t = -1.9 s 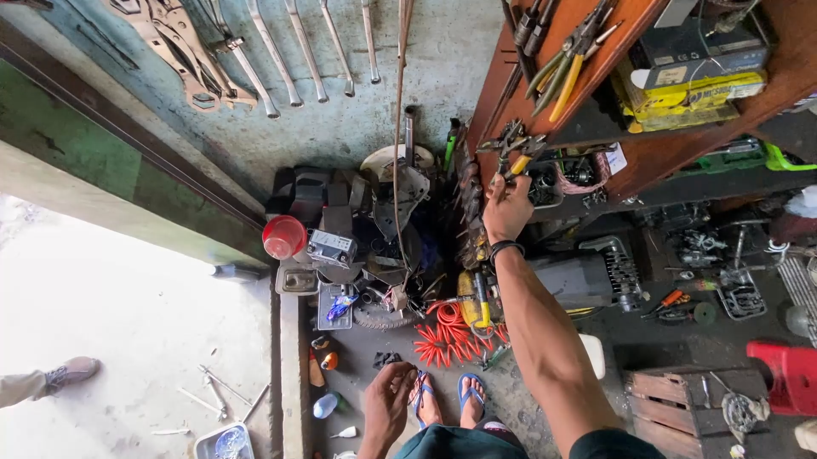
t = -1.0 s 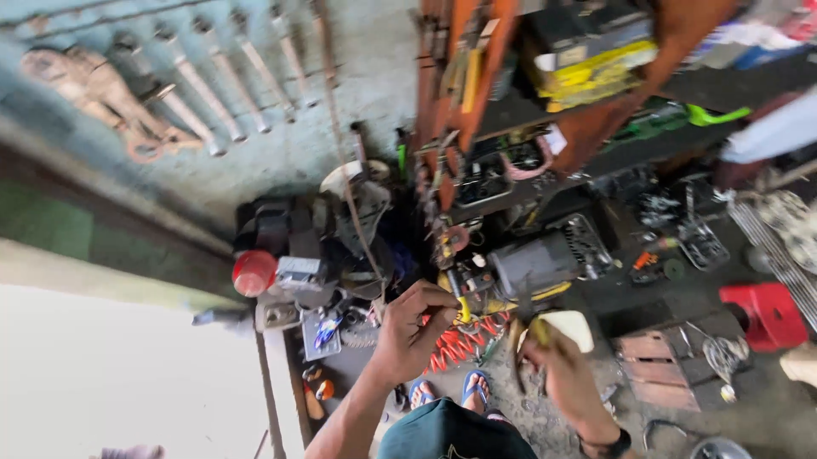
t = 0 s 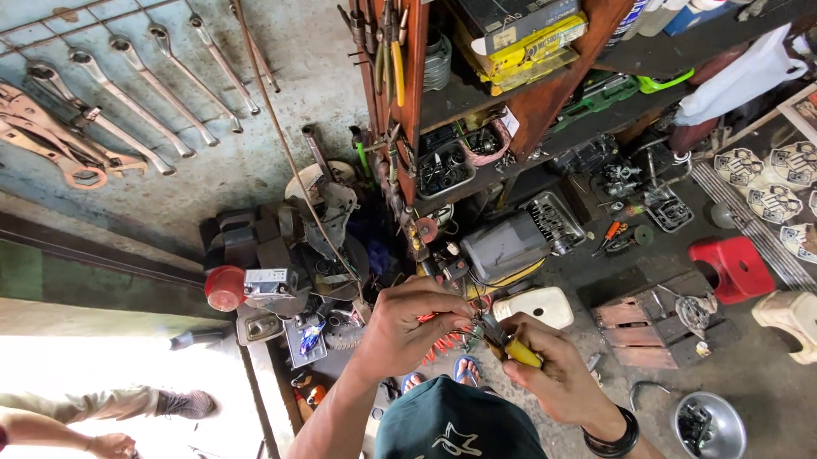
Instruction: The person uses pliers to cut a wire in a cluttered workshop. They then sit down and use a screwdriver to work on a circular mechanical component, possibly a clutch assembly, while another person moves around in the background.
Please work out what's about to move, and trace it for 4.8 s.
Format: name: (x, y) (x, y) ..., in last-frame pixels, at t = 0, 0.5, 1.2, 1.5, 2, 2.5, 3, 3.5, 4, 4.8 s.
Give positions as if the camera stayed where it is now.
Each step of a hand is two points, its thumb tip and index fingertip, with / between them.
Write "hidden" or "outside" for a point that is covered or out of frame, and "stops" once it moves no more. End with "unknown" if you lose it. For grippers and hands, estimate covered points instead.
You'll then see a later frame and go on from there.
yellow-handled pliers: (509, 344) (530, 345) (677, 373) (775, 365) (782, 311) (801, 340) (768, 350) (773, 354) (784, 356) (743, 325)
thin wire: (472, 321) (497, 314) (705, 340) (773, 333) (782, 301) (784, 306) (730, 305) (770, 324) (792, 316) (744, 302)
left hand: (464, 316)/(470, 310) (490, 316)/(493, 307) (692, 333)/(699, 334) (808, 335)/(798, 327) (778, 290)/(777, 291) (790, 299)/(786, 299) (725, 301)/(726, 302) (766, 315)/(768, 310) (766, 312)/(794, 306) (769, 301)/(779, 300)
right hand: (505, 363)/(524, 369) (526, 362)/(544, 372) (660, 373)/(655, 374) (760, 370)/(763, 364) (787, 326)/(814, 307) (780, 353)/(784, 357) (753, 366)/(762, 371) (756, 360)/(751, 361) (768, 363)/(756, 351) (728, 321)/(737, 317)

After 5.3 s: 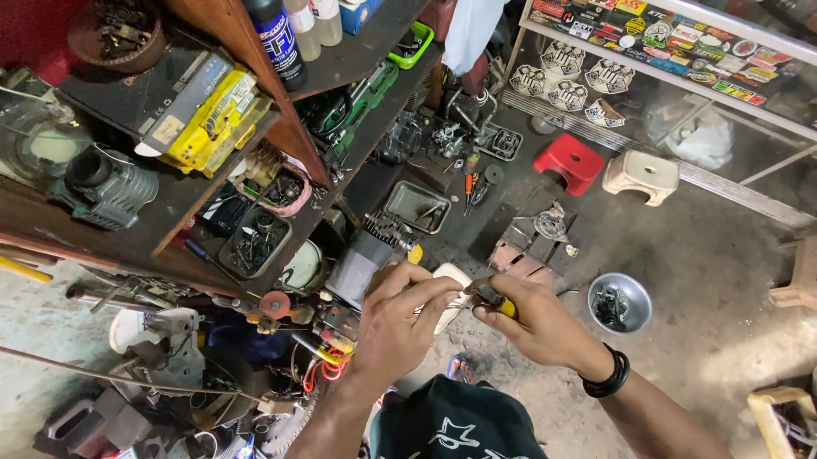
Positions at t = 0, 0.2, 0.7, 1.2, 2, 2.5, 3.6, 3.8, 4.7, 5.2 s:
yellow-handled pliers: (497, 301) (497, 300) (495, 284) (500, 276) (491, 278) (484, 291) (485, 312) (490, 300) (498, 311) (496, 309)
thin wire: (462, 297) (462, 298) (459, 281) (460, 277) (443, 277) (441, 288) (439, 303) (462, 328) stops
left hand: (449, 292)/(458, 283) (450, 295)/(456, 285) (452, 290)/(451, 286) (451, 275)/(455, 270) (438, 278)/(445, 276) (429, 290)/(431, 291) (430, 297)/(431, 296) (459, 319)/(459, 317) (445, 319)/(455, 319) (452, 316)/(456, 314)
right hand: (476, 313)/(481, 306) (476, 312)/(484, 303) (494, 287)/(505, 287) (495, 291)/(511, 279) (501, 293)/(510, 280) (495, 302)/(502, 293) (486, 335)/(495, 325) (493, 316)/(502, 304) (482, 335)/(494, 327) (481, 332)/(496, 320)

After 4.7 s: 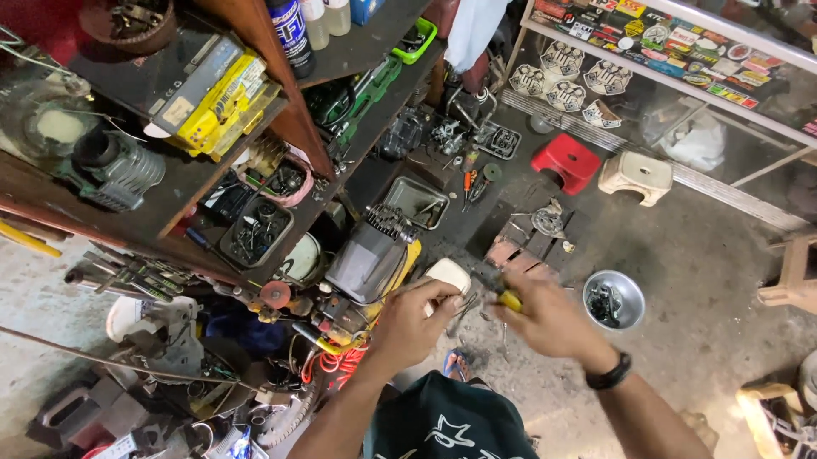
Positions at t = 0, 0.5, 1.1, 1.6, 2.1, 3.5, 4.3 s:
yellow-handled pliers: (503, 295) (501, 292) (484, 283) (482, 283) (490, 271) (458, 298) (469, 310)
thin wire: (466, 306) (465, 304) hidden hidden (458, 278) hidden (439, 312)
left hand: (453, 300)/(462, 300) (460, 297)/(463, 295) (440, 271)/(443, 269) (440, 261)/(441, 258) (445, 284)/(457, 282) (402, 294)/(412, 295) (433, 312)/(433, 308)
right hand: (488, 318)/(499, 310) (487, 315)/(501, 304) (471, 301)/(487, 298) (472, 298)/(488, 306) (497, 281)/(506, 256) (465, 312)/(467, 301) (462, 331)/(471, 333)

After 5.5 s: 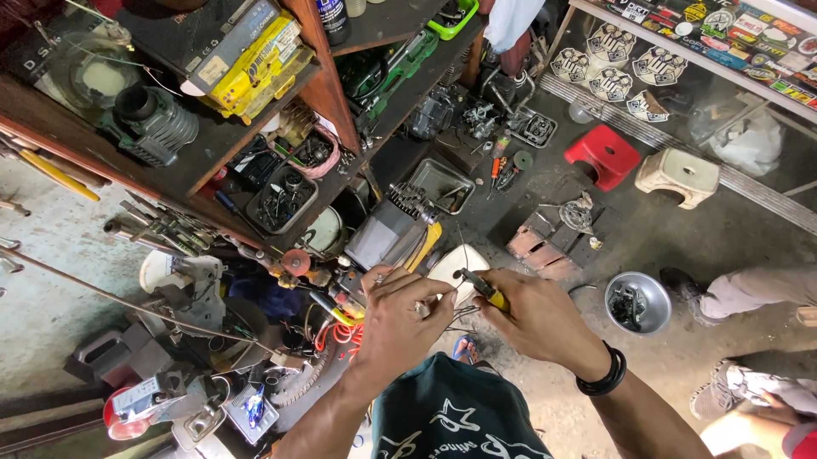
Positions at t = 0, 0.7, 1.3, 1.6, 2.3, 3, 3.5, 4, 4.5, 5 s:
yellow-handled pliers: (486, 291) (488, 282) (482, 283) (483, 283) (484, 287) (483, 286) (491, 289) (489, 294) (482, 274) (486, 296)
thin wire: (460, 291) (459, 282) (450, 273) (446, 275) (450, 277) (453, 278) (454, 276) (453, 280) stops
left hand: (451, 300)/(450, 302) (452, 290)/(452, 290) (446, 258)/(454, 262) (445, 257)/(453, 260) (449, 264)/(456, 267) (454, 269)/(458, 268) (451, 267)/(456, 266) (451, 274)/(458, 272) (452, 291)/(457, 282) (452, 290)/(450, 287)
right hand: (477, 302)/(475, 284) (478, 290)/(487, 283) (482, 300)/(487, 279) (488, 303)/(496, 283) (485, 303)/(486, 294) (481, 287)/(489, 286) (486, 302)/(484, 281) (489, 310)/(495, 296) (489, 282)/(500, 257) (500, 309)/(493, 328)

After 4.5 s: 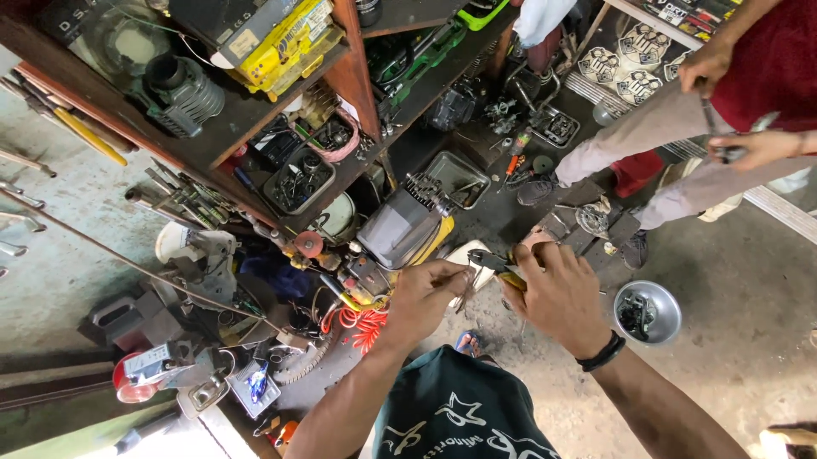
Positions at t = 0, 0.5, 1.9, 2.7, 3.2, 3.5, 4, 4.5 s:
yellow-handled pliers: (499, 268) (503, 290) (486, 290) (490, 292) (493, 298) (493, 293) (488, 282) (476, 270)
thin wire: (468, 278) (468, 277) (445, 281) (456, 299) (468, 284) (471, 281) (467, 268) (451, 271)
left hand: (469, 282)/(475, 274) (470, 281)/(468, 278) (430, 283)/(437, 290) (443, 286)/(445, 286) (459, 288)/(457, 276) (465, 288)/(462, 280) (466, 276)/(460, 276) (442, 266)/(450, 242)
right hand: (506, 277)/(519, 253) (516, 303)/(508, 322) (486, 311)/(491, 287) (488, 303)/(485, 316) (486, 313)/(497, 312) (487, 307)/(480, 269) (484, 296)/(481, 266) (479, 287)/(479, 256)

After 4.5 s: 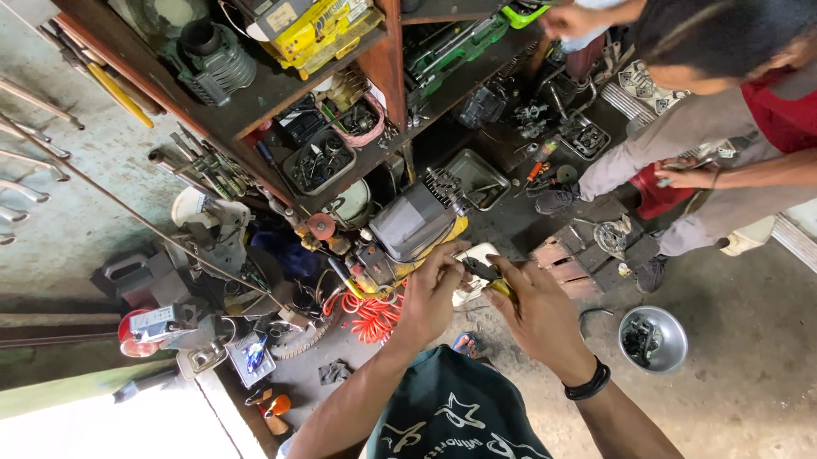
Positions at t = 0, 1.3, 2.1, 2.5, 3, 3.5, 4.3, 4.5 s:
yellow-handled pliers: (490, 277) (481, 287) (475, 253) (467, 257) (467, 300) (469, 304) (427, 293) (400, 295)
thin wire: (465, 274) (453, 286) (447, 291) (441, 283) (438, 288) (443, 292) (403, 293) (375, 300)
left hand: (457, 269)/(468, 245) (454, 272)/(457, 272) (450, 290)/(454, 294) (436, 286)/(446, 285) (431, 275)/(447, 276) (435, 274)/(452, 275) (389, 274)/(406, 276) (358, 283)/(375, 282)
right hand: (491, 295)/(495, 263) (484, 286)/(491, 275) (450, 276)/(453, 269) (446, 274)/(454, 271) (460, 310)/(463, 288) (463, 318)/(458, 293) (415, 303)/(418, 293) (390, 308)/(392, 300)

